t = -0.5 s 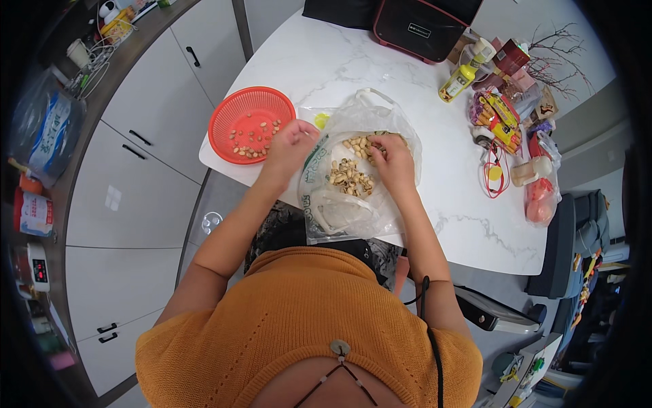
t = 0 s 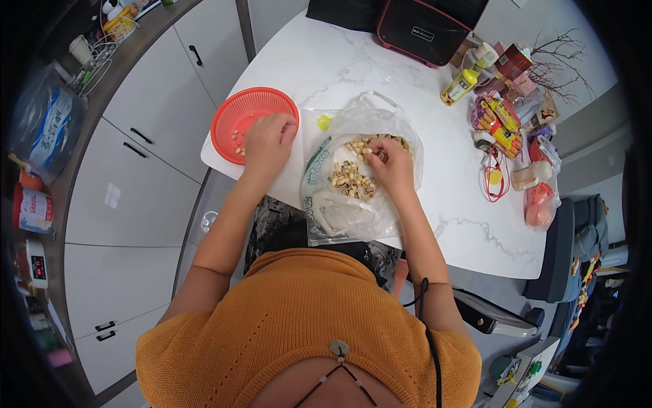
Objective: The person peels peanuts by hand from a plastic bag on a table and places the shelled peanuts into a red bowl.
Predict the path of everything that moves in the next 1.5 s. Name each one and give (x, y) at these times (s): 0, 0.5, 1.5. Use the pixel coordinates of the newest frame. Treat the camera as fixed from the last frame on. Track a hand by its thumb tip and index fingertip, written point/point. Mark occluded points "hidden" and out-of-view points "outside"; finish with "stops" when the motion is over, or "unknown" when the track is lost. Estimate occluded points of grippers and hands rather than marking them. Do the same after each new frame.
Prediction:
peanut in its shell: (368, 151) (360, 162) (356, 165)
left hand: (293, 127)/(292, 124) (353, 167)/(356, 157) (352, 168)/(351, 164)
right hand: (370, 155)/(373, 148) (359, 171)/(367, 164) (359, 168)/(358, 168)

